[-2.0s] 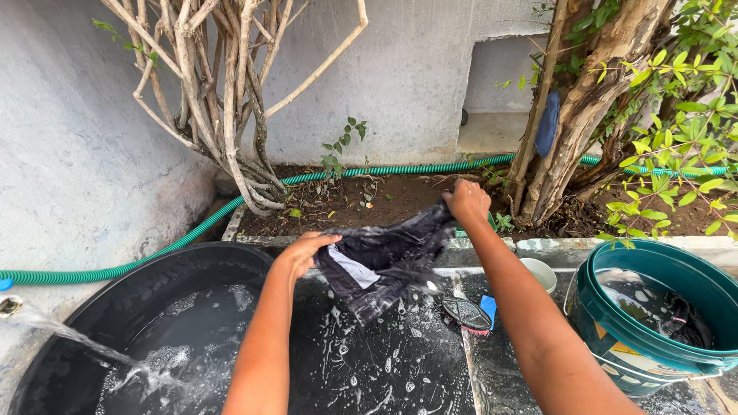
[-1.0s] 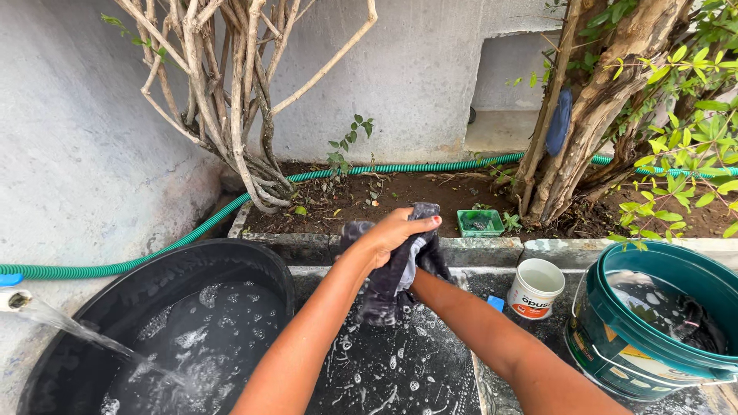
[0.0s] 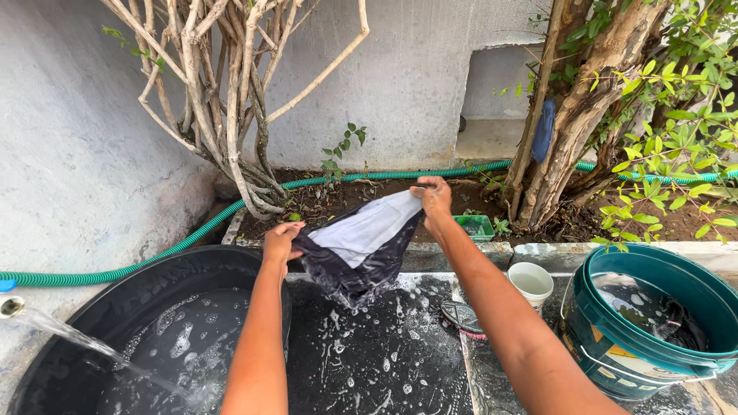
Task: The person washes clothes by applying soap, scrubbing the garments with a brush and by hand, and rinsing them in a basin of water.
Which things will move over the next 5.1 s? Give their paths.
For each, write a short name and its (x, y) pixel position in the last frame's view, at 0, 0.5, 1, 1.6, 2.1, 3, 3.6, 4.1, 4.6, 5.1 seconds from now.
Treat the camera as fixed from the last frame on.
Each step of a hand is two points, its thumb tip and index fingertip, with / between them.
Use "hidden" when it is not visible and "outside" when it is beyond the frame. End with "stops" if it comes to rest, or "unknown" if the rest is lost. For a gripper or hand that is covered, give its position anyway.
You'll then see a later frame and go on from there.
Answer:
dark shorts with white pocket lining: (357, 244) (378, 244) (370, 258) (370, 228) (366, 255) (356, 252) (382, 334) (384, 333) (392, 348) (392, 348)
blue soap bar: (482, 311) (482, 311) (482, 311) (482, 311) (482, 311) (482, 311) (482, 311) (471, 304) (425, 327) (369, 356)
left hand: (299, 229)/(300, 222) (353, 228)/(347, 217) (353, 187)/(356, 179) (347, 175)/(330, 181) (314, 245)/(301, 237) (306, 255)/(313, 245) (349, 378)/(358, 366) (413, 406)/(404, 377) outside/(413, 396) (410, 412)/(403, 394)
right hand: (411, 191)/(420, 179) (420, 188)/(414, 183) (427, 320)/(418, 314) (401, 198)/(405, 198) (408, 203)/(410, 201) (403, 224)/(403, 223) (429, 343)/(420, 335) (468, 315)/(482, 306) (474, 323)/(478, 308) (410, 329)/(408, 316)

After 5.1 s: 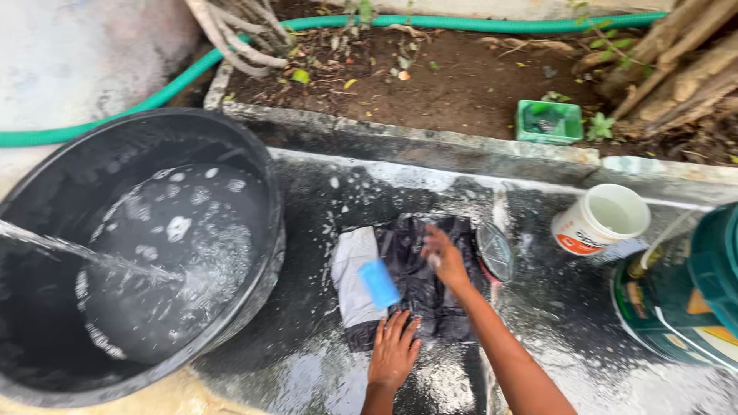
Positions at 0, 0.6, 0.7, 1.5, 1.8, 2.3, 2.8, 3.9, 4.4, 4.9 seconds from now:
blue soap bar: (378, 284) (373, 285) (373, 285) (373, 285) (371, 270) (371, 260) (372, 259) (345, 224) (341, 269) (312, 299)
small white plastic tub with orange label: (600, 220) (563, 229) (561, 230) (546, 220) stops
left hand: (420, 342)/(416, 320) (415, 339)/(406, 314) (415, 339)/(406, 314) (393, 320)/(385, 304) (331, 260)/(325, 251) (342, 242)/(339, 231) (321, 232)/(320, 228) (393, 362)/(391, 342) (393, 363)/(392, 348) (392, 365)/(391, 349)
right hand: (435, 247)/(435, 232) (545, 226)/(552, 227) (543, 225)/(550, 226) (395, 247)/(389, 253) (365, 288)/(360, 267) (369, 277)/(364, 257) (373, 278)/(365, 258) (345, 247)/(335, 230) (351, 287)/(334, 274) (350, 299)/(339, 279)

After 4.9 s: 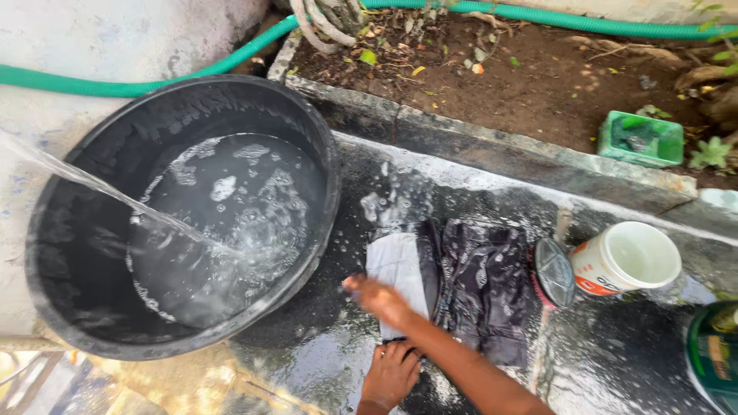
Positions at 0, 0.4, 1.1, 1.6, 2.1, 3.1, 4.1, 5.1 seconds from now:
dark shorts with white pocket lining: (450, 288) (431, 284) (448, 281) stops
blue soap bar: (349, 290) (350, 329) stops
black scrub brush with pink bristles: (552, 273) (539, 269) (399, 270) (404, 313) (397, 290) (403, 253) (387, 239) (393, 301)
right hand: (381, 292)/(372, 270) (502, 248)/(523, 224) (394, 271)/(377, 251) (402, 329)/(376, 311) (402, 298)/(373, 281) (406, 263)/(385, 245) (389, 251)/(372, 233) (400, 313)/(369, 296)

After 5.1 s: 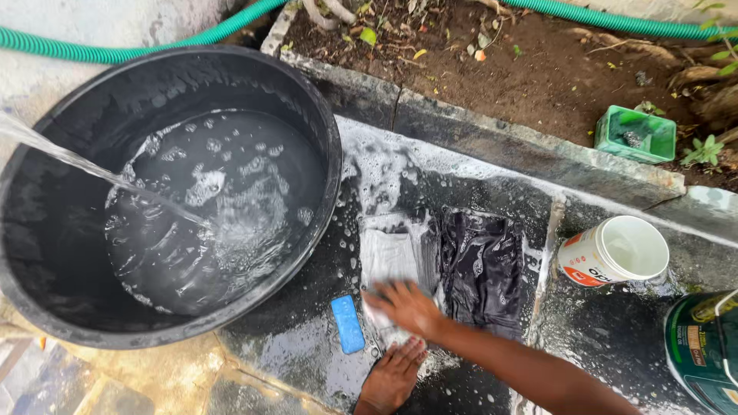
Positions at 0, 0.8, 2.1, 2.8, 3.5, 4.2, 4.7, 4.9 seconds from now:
dark shorts with white pocket lining: (443, 277) (435, 281) (428, 310) (469, 294) (447, 272) (440, 272) (442, 269) (446, 270)
black scrub brush with pink bristles: (390, 297) (447, 233) (493, 326) (564, 316) (568, 335) (536, 291) (519, 248) (460, 256)
left hand: (413, 375)/(419, 353) (433, 364)/(433, 335) (432, 398)/(440, 374) (473, 280)/(484, 272) (404, 305)/(388, 276) (406, 311)/(393, 278) stops
right hand: (396, 309)/(365, 291) (432, 256)/(422, 231) (476, 343)/(465, 314) (537, 316)/(565, 291) (552, 311)/(583, 295) (510, 293)/(514, 266) (502, 256)/(500, 224) (450, 274)/(446, 241)

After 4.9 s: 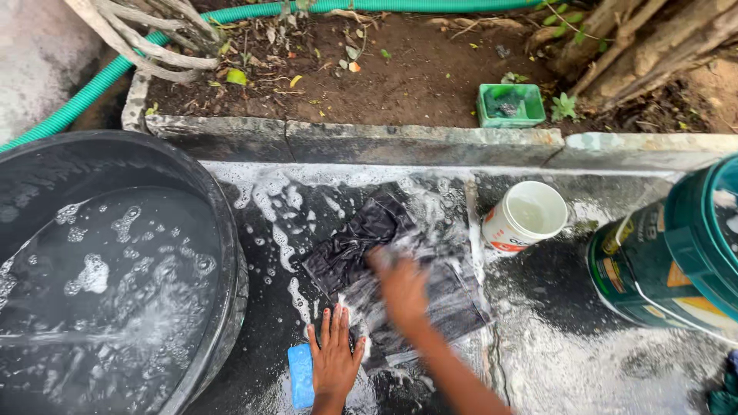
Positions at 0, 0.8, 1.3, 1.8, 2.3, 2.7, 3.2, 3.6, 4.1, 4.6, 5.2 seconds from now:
dark shorts with white pocket lining: (390, 277) (392, 267) (384, 272) (388, 273) (393, 259) (324, 299) outside (138, 240) (84, 253) outside (169, 241)
black scrub brush with pink bristles: (392, 265) (307, 303) (416, 188) (446, 201) (465, 205) stops
left hand: (363, 338)/(342, 308) (359, 337)/(344, 310) (362, 338)/(344, 308) (360, 336)/(325, 310) (366, 309)/(352, 310) (294, 207)/(274, 189) outside (205, 292)/(188, 261) (242, 307)/(238, 303) outside (215, 291)/(215, 293)
right hand: (394, 280)/(380, 249) (306, 293)/(288, 273) (420, 197)/(413, 163) (441, 208)/(424, 180) (392, 300)/(393, 278) (374, 259)/(369, 243) (172, 272)/(164, 257) (187, 276)/(198, 276) (181, 276)/(189, 277) (198, 276)/(180, 265) (190, 268)/(181, 268)

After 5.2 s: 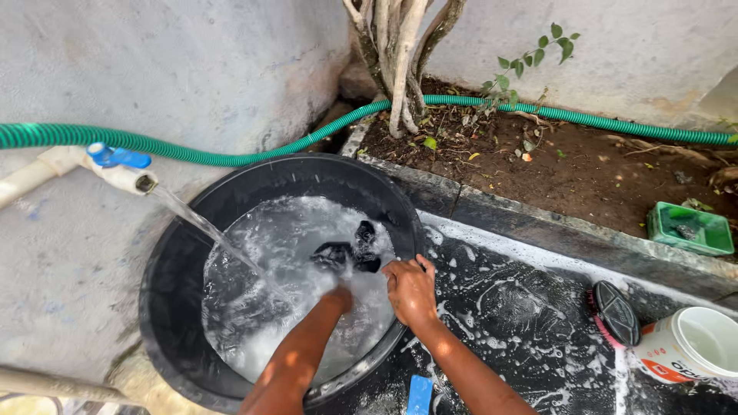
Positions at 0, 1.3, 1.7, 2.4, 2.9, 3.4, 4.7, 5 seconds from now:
dark shorts with white pocket lining: (346, 254) (339, 271) (317, 275) (361, 314) (546, 260) (709, 310) outside outside
left hand: (362, 305)/(358, 307) (363, 282)/(340, 279) (342, 297)/(326, 293) (366, 290)/(359, 293) (524, 158)/(521, 153) outside/(697, 245) outside outside
right hand: (394, 276)/(386, 274) (398, 276)/(386, 273) (398, 275)/(386, 273) (390, 284)/(386, 271) (554, 281)/(520, 258) (732, 280)/(685, 263) outside outside

